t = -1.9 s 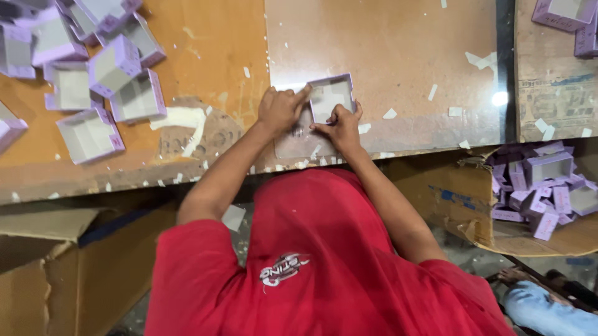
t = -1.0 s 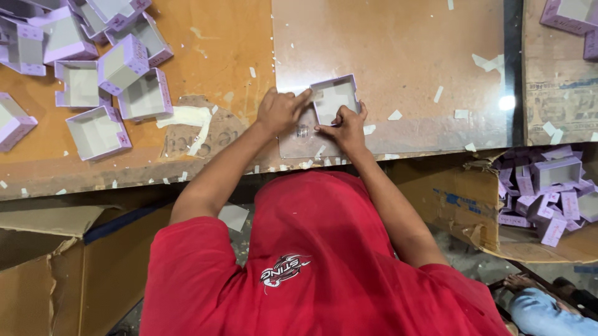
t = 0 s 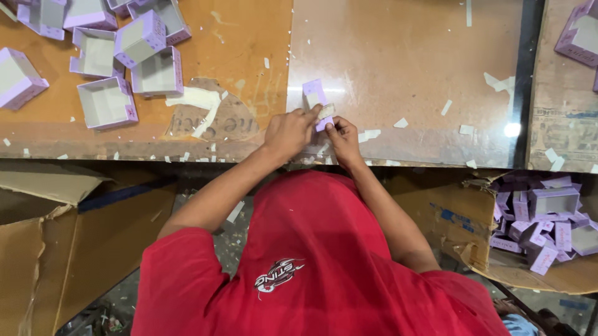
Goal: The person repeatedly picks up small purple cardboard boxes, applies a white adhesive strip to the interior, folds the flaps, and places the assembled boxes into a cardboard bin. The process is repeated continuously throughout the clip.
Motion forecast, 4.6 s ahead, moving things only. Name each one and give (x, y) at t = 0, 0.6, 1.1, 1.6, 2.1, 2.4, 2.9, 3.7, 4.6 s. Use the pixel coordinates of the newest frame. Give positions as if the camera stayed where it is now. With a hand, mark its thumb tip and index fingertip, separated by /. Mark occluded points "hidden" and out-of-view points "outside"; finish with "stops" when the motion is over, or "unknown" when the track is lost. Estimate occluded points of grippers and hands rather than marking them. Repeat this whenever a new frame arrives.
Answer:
small purple cardboard box: (318, 103) (316, 114) (309, 106) (311, 104) (311, 106) (310, 107) (329, 111) outside hidden
flat off-white stick: (324, 112) (316, 87) (310, 93) (313, 89) (304, 87) (304, 95) (281, 100) (263, 104) outside
left hand: (313, 122)/(320, 104) (322, 102)/(306, 75) (300, 107)/(309, 90) (302, 106)/(311, 91) (303, 100)/(310, 84) (297, 100)/(304, 83) (276, 105)/(276, 98) (265, 109)/(258, 102) outside
right hand: (327, 123)/(324, 127) (323, 125)/(320, 128) (322, 124)/(319, 125) (321, 124)/(318, 126) (322, 122)/(317, 123) (323, 121)/(318, 122) (362, 106)/(350, 104) outside (411, 167)/(416, 167)

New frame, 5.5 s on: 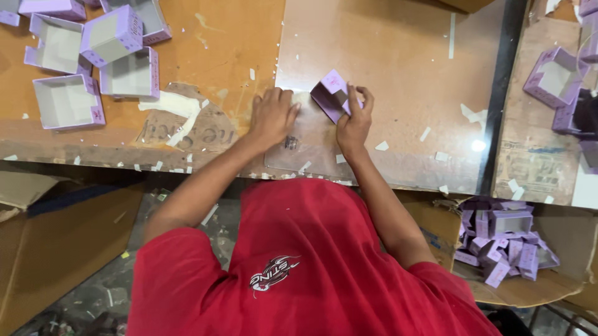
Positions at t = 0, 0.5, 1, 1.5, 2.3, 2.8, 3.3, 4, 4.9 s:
flat off-white stick: (299, 98) (304, 101) (309, 105) (314, 108) (324, 117) (311, 84) (291, 81) (330, 85) (321, 53)
left hand: (295, 110)/(289, 94) (304, 115)/(303, 110) (300, 111)/(304, 96) (302, 117)/(315, 106) (312, 126)/(322, 108) (301, 96)/(311, 78) (289, 90)/(287, 75) (315, 97)/(327, 78) (309, 71)/(319, 50)
right hand: (351, 116)/(349, 86) (329, 115)/(335, 92) (332, 114)/(338, 92) (358, 108)/(374, 93) (316, 135)/(332, 122) (314, 137)/(334, 125) (314, 140)/(328, 115) (334, 118)/(327, 114) (334, 115)/(328, 114)

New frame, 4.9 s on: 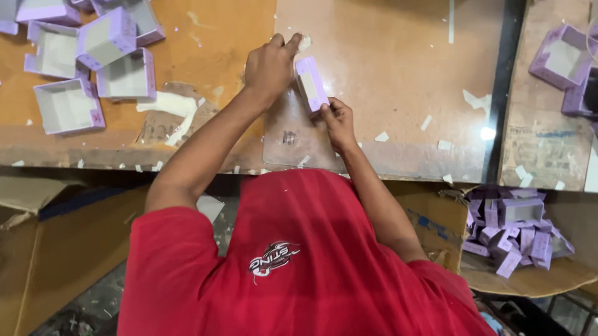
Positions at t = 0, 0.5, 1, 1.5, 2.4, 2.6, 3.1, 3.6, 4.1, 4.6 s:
small purple cardboard box: (311, 85) (311, 89) (365, 122) (483, 181) (490, 216) (493, 208) hidden hidden hidden hidden
flat off-white stick: (303, 44) (298, 60) (260, 80) (260, 79) (253, 84) (248, 82) (239, 90) (236, 107) (233, 127) (233, 127)
left hand: (291, 63)/(300, 42) (294, 72)/(293, 52) (255, 93)/(251, 77) (256, 89)/(251, 74) (248, 94)/(242, 81) (245, 92)/(237, 80) (238, 100)/(229, 88) (253, 101)/(243, 85) (251, 82)/(233, 53) (253, 91)/(230, 63)
right hand: (323, 107)/(317, 107) (324, 104)/(317, 104) (351, 148)/(354, 138) (481, 206)/(491, 205) (492, 212)/(521, 226) (448, 188)/(452, 189) (391, 165)/(394, 165) (351, 142)/(345, 136) (289, 145)/(284, 135) (271, 139)/(271, 114)

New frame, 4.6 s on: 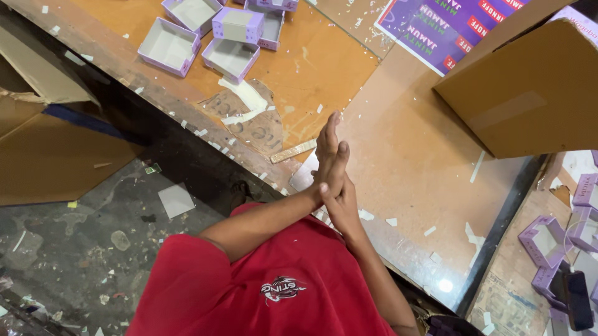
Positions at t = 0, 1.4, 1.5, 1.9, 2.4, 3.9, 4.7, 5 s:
left hand: (345, 144)/(332, 112) (311, 112)/(299, 105) (313, 113)/(302, 103) (317, 118)/(310, 109) (303, 92)/(286, 84) (331, 135)/(326, 143) (341, 152)/(340, 149) (337, 138)/(340, 142)
right hand: (324, 185)/(326, 165) (312, 176)/(313, 164) (318, 165)/(312, 170) (344, 150)/(322, 150) (333, 159)/(319, 148) (320, 169)/(324, 150) (351, 169)/(334, 152) (337, 165)/(339, 148)

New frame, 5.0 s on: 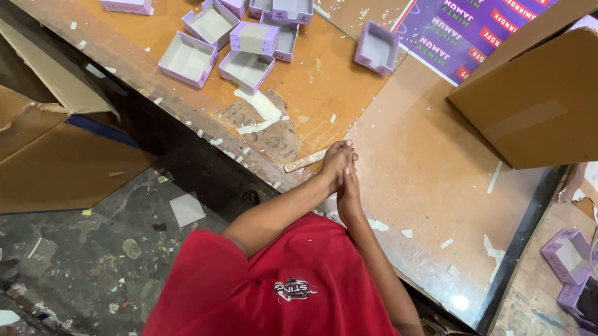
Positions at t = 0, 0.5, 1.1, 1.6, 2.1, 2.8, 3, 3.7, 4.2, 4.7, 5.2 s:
small purple cardboard box: (377, 49) (377, 49) (377, 49) (377, 49) (377, 49) (354, 157) (341, 195) (362, 171) (362, 166) stops
flat off-white stick: (306, 161) (306, 161) (306, 161) (306, 161) (306, 161) (318, 134) (317, 136) (341, 150) (353, 174) (351, 174) (350, 152)
left hand: (348, 143)/(351, 148) (339, 139)/(355, 130) (344, 141)/(342, 119) (337, 129)/(341, 119) (319, 140)/(309, 124) (307, 156)/(303, 145) (303, 162)/(302, 153) (314, 170)/(318, 163) (326, 180)/(343, 173) (325, 177)/(341, 170) (326, 167)/(344, 160)
right hand: (349, 168)/(350, 152) (344, 166)/(334, 163) (350, 169)/(338, 165) (356, 152)/(334, 149) (361, 134)/(371, 127) (374, 148)/(382, 148) (348, 163)/(357, 148) (379, 176)/(384, 162) (360, 181)/(370, 149) stops

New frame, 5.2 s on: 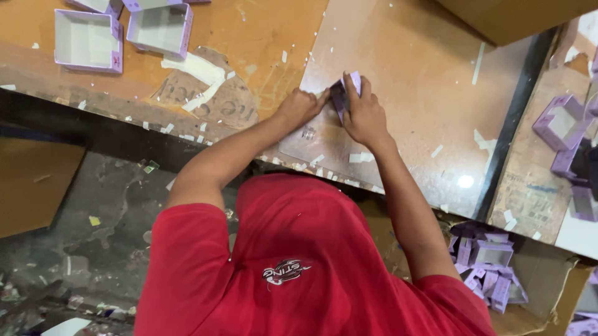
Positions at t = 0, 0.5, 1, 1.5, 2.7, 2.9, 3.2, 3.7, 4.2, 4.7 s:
small purple cardboard box: (347, 94) (351, 103) (352, 97) (349, 97) (349, 115) (354, 114) (353, 113) (352, 110) (347, 107) (347, 98)
flat off-white stick: (325, 93) (335, 130) (371, 79) (377, 107) (424, 87) (427, 95) (449, 90) (470, 132) (480, 114) (458, 140)
left hand: (312, 108)/(328, 93) (311, 133)/(324, 119) (325, 77)/(343, 71) (314, 112)/(333, 104) (343, 90)/(356, 75) (357, 93)/(369, 79) (359, 89)/(371, 77) (356, 121)/(371, 114) (360, 104)/(370, 91) (364, 125)/(373, 117)
right hand: (348, 113)/(347, 72) (370, 100)/(385, 72) (330, 118)/(336, 118) (329, 118)/(337, 119) (353, 129)/(348, 125) (362, 131)/(356, 125) (355, 134)/(353, 127) (353, 134)/(351, 130) (351, 131)/(349, 127) (348, 126)/(347, 124)

